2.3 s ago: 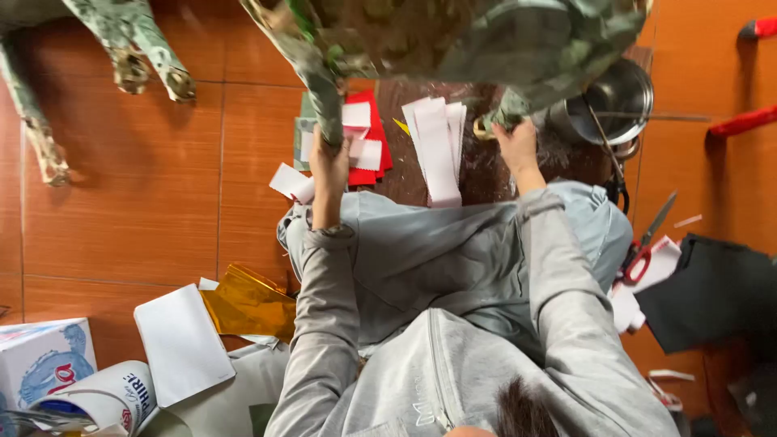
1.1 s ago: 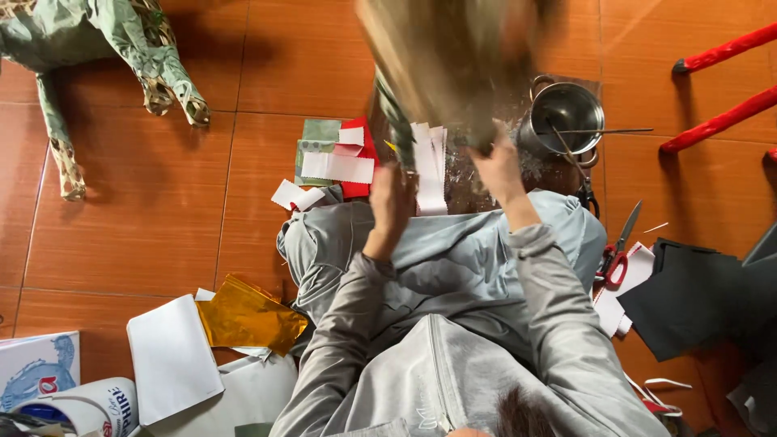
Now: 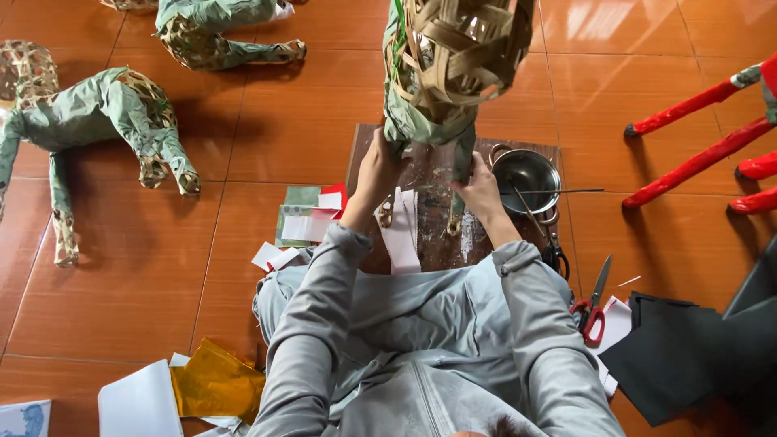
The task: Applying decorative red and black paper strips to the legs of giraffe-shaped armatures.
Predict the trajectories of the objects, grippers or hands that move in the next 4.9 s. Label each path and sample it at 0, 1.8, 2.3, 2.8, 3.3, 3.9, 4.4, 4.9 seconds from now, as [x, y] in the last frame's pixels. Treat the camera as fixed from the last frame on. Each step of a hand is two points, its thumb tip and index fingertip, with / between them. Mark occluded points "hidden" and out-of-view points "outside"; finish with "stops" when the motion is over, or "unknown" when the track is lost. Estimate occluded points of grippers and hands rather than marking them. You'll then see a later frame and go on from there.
woven bamboo giraffe armature with green paper covering: [443, 79] [431, 95] [461, 88] [428, 63] [437, 120] [434, 101] [391, 115] [394, 107]
left hand: [409, 158]/[387, 132] [398, 150]/[384, 112] [438, 219]/[435, 208] [473, 142]/[461, 127] [355, 169]/[348, 150] [337, 141]/[323, 127] [322, 167]/[314, 162] [324, 148]/[312, 141]

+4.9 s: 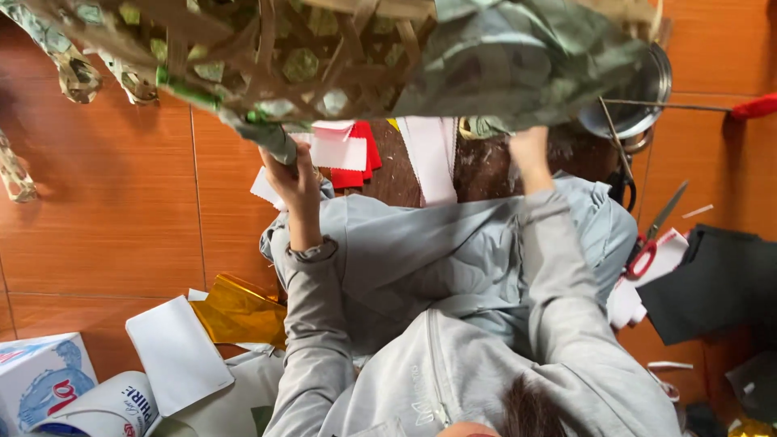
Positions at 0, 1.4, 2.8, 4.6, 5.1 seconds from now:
woven bamboo giraffe armature with green paper covering: [395, 61] [410, 68] [291, 79] [362, 126] [362, 126]
black paper sheet: [690, 297] [690, 297] [690, 297] [690, 297] [705, 274]
left hand: [302, 144]/[285, 134] [330, 172]/[281, 139] [282, 185]/[257, 171] unknown
right hand: [499, 129]/[520, 95] [480, 165]/[516, 130] [391, 192]/[391, 181] [642, 280]/[651, 284] [653, 278]/[661, 276]

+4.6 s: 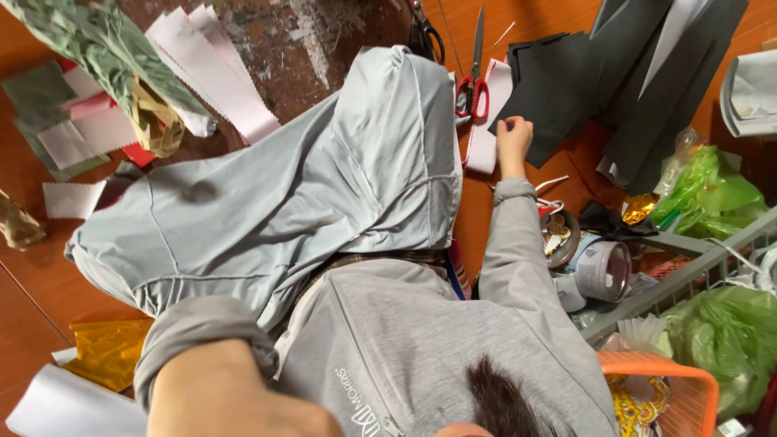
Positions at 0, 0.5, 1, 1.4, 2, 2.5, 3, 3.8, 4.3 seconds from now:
black paper sheet: [540, 103] [552, 83] [528, 87] [256, 195] [221, 254] [242, 241] [241, 227] [238, 238] [276, 213]
black paper sheet: hidden hidden [555, 97] [195, 121] [243, 166] [271, 124] [532, 114] [509, 127] [509, 127]
black paper piece: hidden hidden hidden hidden hidden [306, 174] [335, 172] [348, 182] hidden
right hand: [500, 119]/[509, 119] [508, 112]/[514, 107] [494, 76]/[498, 64] [285, 251]/[274, 245] [275, 195]/[251, 139] [320, 143]/[315, 129] [581, 116]/[593, 104] [378, 148]/[377, 103] [481, 75]/[477, 54]

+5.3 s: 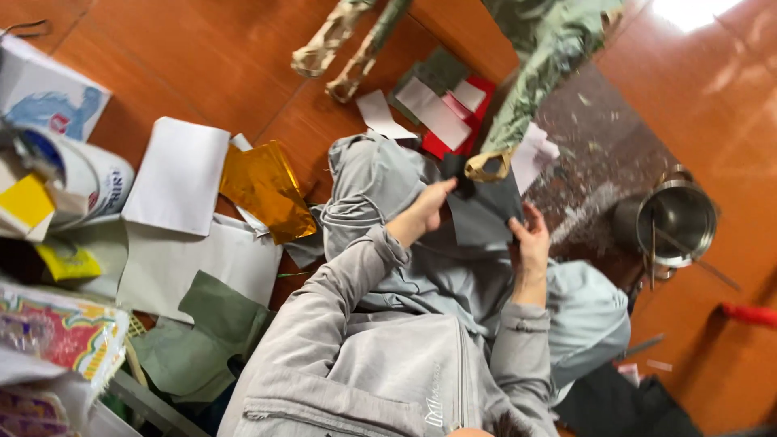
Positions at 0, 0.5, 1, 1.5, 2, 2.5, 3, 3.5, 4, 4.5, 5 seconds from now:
black paper sheet: [483, 209] [471, 168] [477, 162] [483, 172] [476, 170] [484, 185] [488, 204] [485, 210] [488, 200] [485, 203] [485, 211]
left hand: [457, 179]/[466, 188] [445, 160]/[469, 167] [479, 180]/[477, 169] [479, 170]/[476, 162] [478, 170]/[472, 162] [496, 165]/[487, 147] [504, 179]/[502, 161] [503, 184]/[497, 168] stops
right hand: [511, 220]/[521, 202] [488, 212]/[492, 195] [509, 157]/[519, 160] [502, 161]/[513, 167] [506, 159]/[514, 165] [505, 158]/[516, 167] [511, 169]/[510, 177] [495, 237]/[492, 233] [500, 204]/[502, 208] [513, 215]/[508, 217] [503, 213]/[497, 208]

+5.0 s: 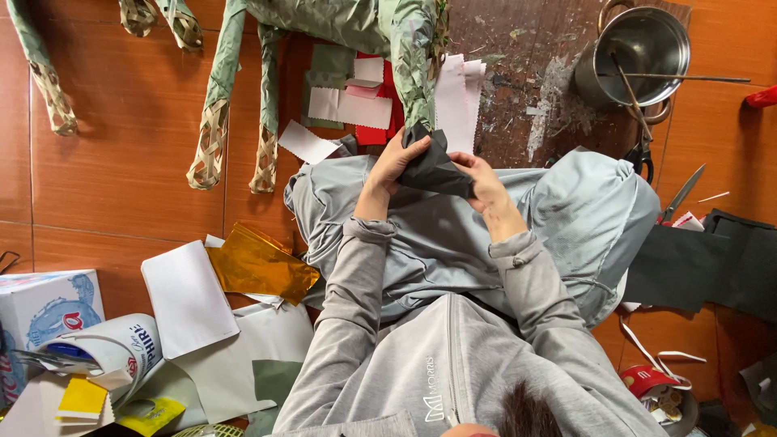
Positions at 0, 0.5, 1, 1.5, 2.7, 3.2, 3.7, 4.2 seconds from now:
left hand: [428, 137]/[425, 121] [428, 136]/[424, 122] [426, 138]/[426, 125] [428, 141]/[428, 126] [408, 126]/[431, 127] [408, 122]/[407, 106] [416, 122]/[400, 98] [406, 123]/[396, 101]
right hand: [453, 157]/[446, 155] [442, 129]/[438, 124] [454, 183]/[455, 168] [477, 159]/[477, 144] [414, 119]/[460, 80] [411, 118]/[435, 93] stops

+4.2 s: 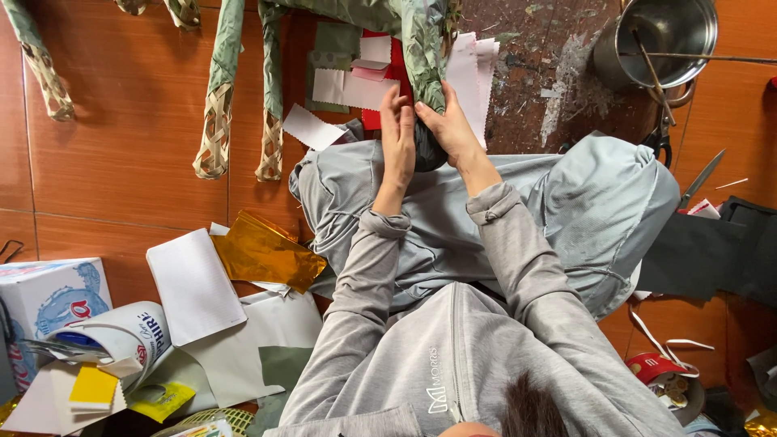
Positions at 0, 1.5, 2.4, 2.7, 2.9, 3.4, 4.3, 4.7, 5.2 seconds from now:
black paper sheet: [427, 146] [417, 143] [421, 129] [423, 131] [422, 127] [429, 131] [426, 130] [424, 128] [418, 131]
left hand: [410, 108]/[398, 85] [412, 99]/[397, 72] [397, 136]/[398, 130] [410, 143]/[401, 131] [413, 145]/[403, 135] [413, 139]/[409, 137] [413, 131]/[410, 130] stops
right hand: [419, 103]/[436, 78] [411, 102]/[416, 83] [416, 87]/[419, 69] [416, 87]/[420, 70] [421, 85]/[422, 71] [423, 86]/[427, 66] [419, 89]/[439, 48] [419, 86]/[440, 45] [414, 84]/[439, 36]

